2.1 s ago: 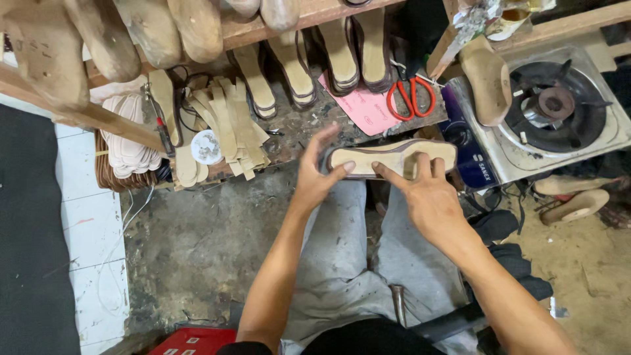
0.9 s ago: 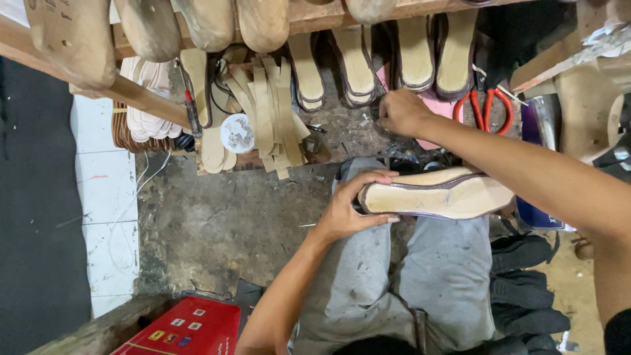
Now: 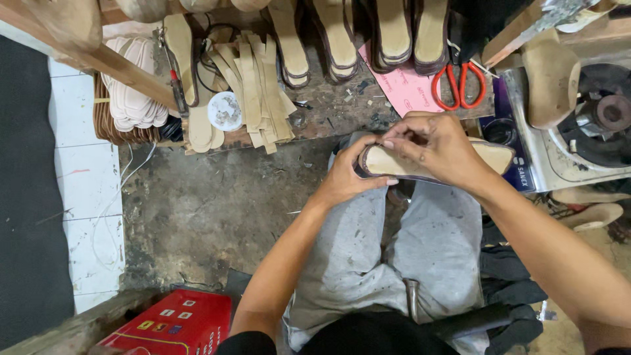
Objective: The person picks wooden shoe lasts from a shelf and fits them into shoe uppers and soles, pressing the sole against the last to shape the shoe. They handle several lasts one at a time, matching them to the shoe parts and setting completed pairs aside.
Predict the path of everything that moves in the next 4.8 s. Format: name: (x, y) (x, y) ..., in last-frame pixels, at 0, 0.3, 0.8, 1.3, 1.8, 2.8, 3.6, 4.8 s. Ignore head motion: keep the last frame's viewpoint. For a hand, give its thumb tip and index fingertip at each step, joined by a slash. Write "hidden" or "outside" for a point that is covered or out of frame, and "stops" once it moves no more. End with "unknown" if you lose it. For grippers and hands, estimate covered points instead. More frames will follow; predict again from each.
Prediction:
wooden shoe last marked 7: (471, 143) (472, 143) (456, 141) (428, 142) (457, 142) (460, 140) (470, 172) (436, 150)
brown-edged tan insole: (434, 164) (437, 165) (448, 163) (427, 162) (438, 164) (446, 160) (453, 143) hidden
black-handled hammer: (454, 324) (454, 324) (454, 324) (450, 334) (470, 198) (449, 187) outside outside
left hand: (391, 182)/(384, 142) (392, 184)/(384, 145) (391, 184)/(383, 146) (382, 182)/(379, 142) (395, 184)/(395, 144) (392, 181)/(387, 142) (443, 165)/(505, 144) (421, 107)/(462, 94)
right hand: (391, 143)/(387, 138) (391, 150)/(392, 141) (383, 163)/(386, 150) (474, 329)/(456, 285) (447, 220)/(461, 208) (417, 194)/(427, 170) (482, 270)/(482, 262) (429, 277)/(525, 187)

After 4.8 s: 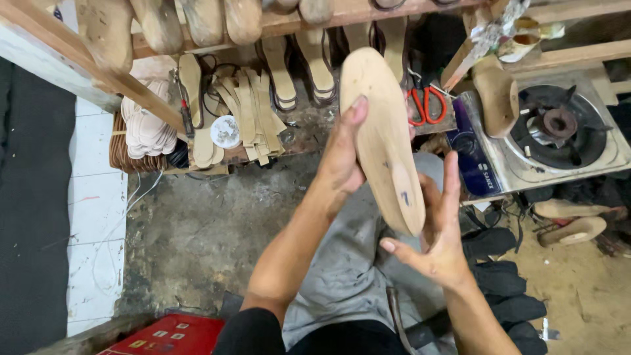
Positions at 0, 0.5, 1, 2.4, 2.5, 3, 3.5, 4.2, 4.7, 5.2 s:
wooden shoe last marked 7: (383, 138) (368, 110) (362, 124) outside outside outside outside outside outside outside
brown-edged tan insole: hidden hidden (320, 81) hidden hidden hidden outside outside outside outside
wooden shoe last marked 8: (281, 5) (281, 5) (281, 5) (281, 5) (281, 5) (281, 5) (281, 5) outside (244, 84) (364, 227)
left hand: (363, 102)/(400, 98) (339, 68)/(383, 64) (351, 106)/(354, 64) (352, 168)/(347, 144) (351, 173)/(351, 151) (346, 177)/(353, 152) (306, 50)/(278, 16) (237, 7)/outside (244, 144)/(242, 122) (331, 231)/(338, 182)
right hand: (388, 244)/(454, 165) (405, 224)/(416, 155) (388, 214)/(386, 167) (460, 27)/(441, 14) outside outside outside outside outside outside

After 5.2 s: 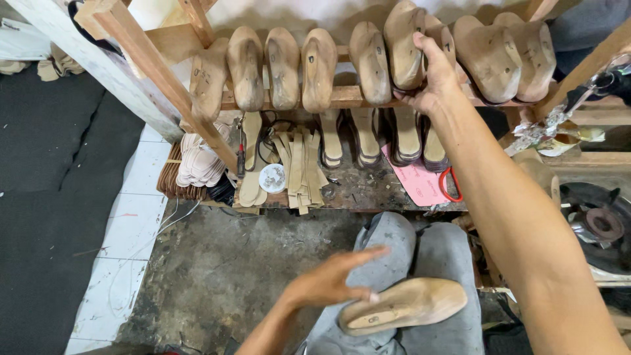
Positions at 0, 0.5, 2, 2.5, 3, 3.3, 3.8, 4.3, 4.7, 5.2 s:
wooden shoe last marked 7: (404, 44) (401, 46) (394, 72) stops
wooden shoe last marked 8: (404, 305) (404, 305) (404, 305) (397, 307) (396, 302) (397, 301) (402, 305) (415, 320) (433, 234) (440, 251)
stained wooden shoe last: (370, 61) (364, 54) (251, 179) (222, 137) (213, 42) (220, 40) (224, 65) stops
left hand: (370, 301)/(382, 251) (378, 65)/(363, 55) (233, 234)/(239, 191) (221, 175)/(216, 163) (225, 71)/(195, 45) (231, 58)/(207, 32) (264, 106)/(241, 70) (419, 317)/(420, 281) (394, 217)/(395, 205) (376, 233)/(361, 214)
right hand: (417, 35)/(410, 51) (416, 34)/(404, 47) (420, 221)/(416, 207) (434, 290)/(433, 278) (428, 282)/(425, 273) (428, 280)/(425, 272) (432, 284)/(430, 273) (483, 301)/(499, 286) (433, 282)/(450, 242) (453, 293)/(457, 256)

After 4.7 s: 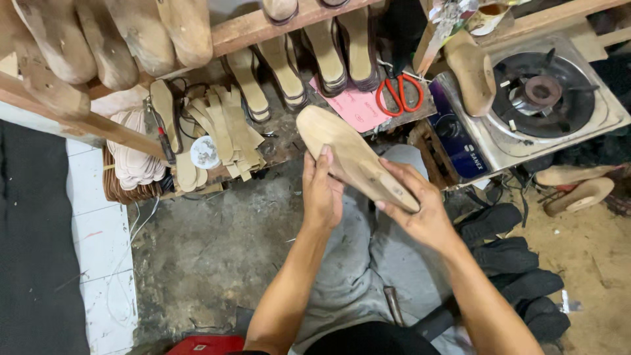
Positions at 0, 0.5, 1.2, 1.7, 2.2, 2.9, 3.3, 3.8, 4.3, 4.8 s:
wooden shoe last marked 8: (355, 160) (376, 175) (285, 145) (191, 201) (171, 173) (166, 173) (177, 171) stops
brown-edged tan insole: (165, 113) (165, 113) (165, 113) (165, 113) (165, 113) (165, 113) (163, 106) (196, 150) (327, 203) (319, 182)
left hand: (326, 153)/(326, 139) (320, 173)/(302, 159) (302, 190)/(286, 173) (208, 212)/(194, 213) (198, 170)/(169, 185) (192, 166)/(155, 178) (176, 129)/(171, 126) (207, 199)/(203, 184) (294, 213)/(334, 178) (294, 163)/(332, 149)
right hand: (376, 205)/(382, 160) (400, 207)/(397, 171) (349, 206)/(346, 164) (387, 215)/(381, 187) (387, 208)/(378, 186) (384, 208)/(377, 186) (380, 206)/(372, 185) (386, 198)/(383, 175) (359, 165)/(351, 152) (436, 1)/outside

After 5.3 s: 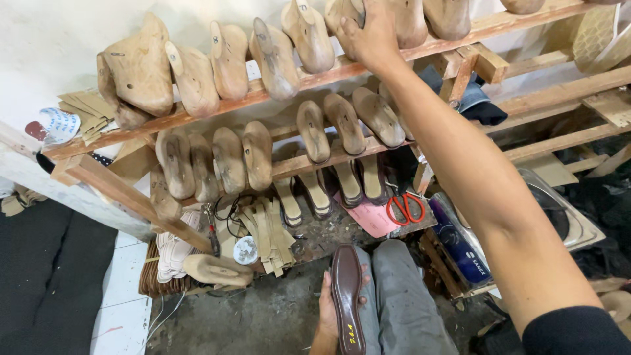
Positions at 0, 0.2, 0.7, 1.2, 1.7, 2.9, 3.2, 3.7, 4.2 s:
brown-edged tan insole: (347, 299) (346, 304) (358, 298) (368, 276) (360, 277) hidden hidden (362, 257) (371, 267)
wooden shoe last marked 7: (349, 22) (355, 34) (414, 255) (399, 297) (391, 314) (373, 263) (369, 263) (389, 295) (398, 284)
left hand: (323, 274)/(352, 261) (323, 276)/(351, 263) (327, 269)/(354, 253) (358, 271)/(386, 249) (382, 315)/(391, 262) (347, 235)/(375, 228) (349, 243)/(370, 232) (356, 269)/(387, 247) (396, 293)/(392, 249)
right hand: (343, 20)/outside (363, 26)/(376, 5) (430, 278)/(417, 250) (409, 348)/(430, 315) outside/(421, 339) (403, 322)/(407, 292) (403, 330)/(395, 298) outside/(400, 319) outside/(400, 319)

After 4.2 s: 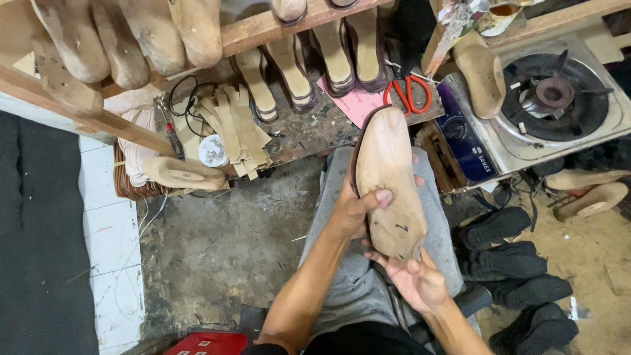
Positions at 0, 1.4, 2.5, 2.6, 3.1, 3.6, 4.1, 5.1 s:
brown-edged tan insole: (356, 163) (377, 160) (369, 164) (369, 164) (364, 168) (399, 159) (383, 168) (384, 170)
wooden shoe last marked 7: (390, 182) (383, 144) (363, 148) (364, 148) (364, 155) (401, 143) (413, 143) (410, 143)
left hand: (387, 194)/(386, 140) (351, 188)/(342, 145) (338, 190)/(330, 159) (338, 190)/(331, 157) (340, 186)/(333, 154) (348, 187)/(338, 153) (349, 189)/(340, 158) (348, 193)/(338, 163)
right hand: (410, 264)/(388, 219) (415, 184)/(366, 161) (357, 137)/(359, 135) (360, 139)/(359, 133) (344, 149)/(338, 141) (349, 181)/(336, 169) (337, 160)/(339, 154) (338, 163)/(339, 159)

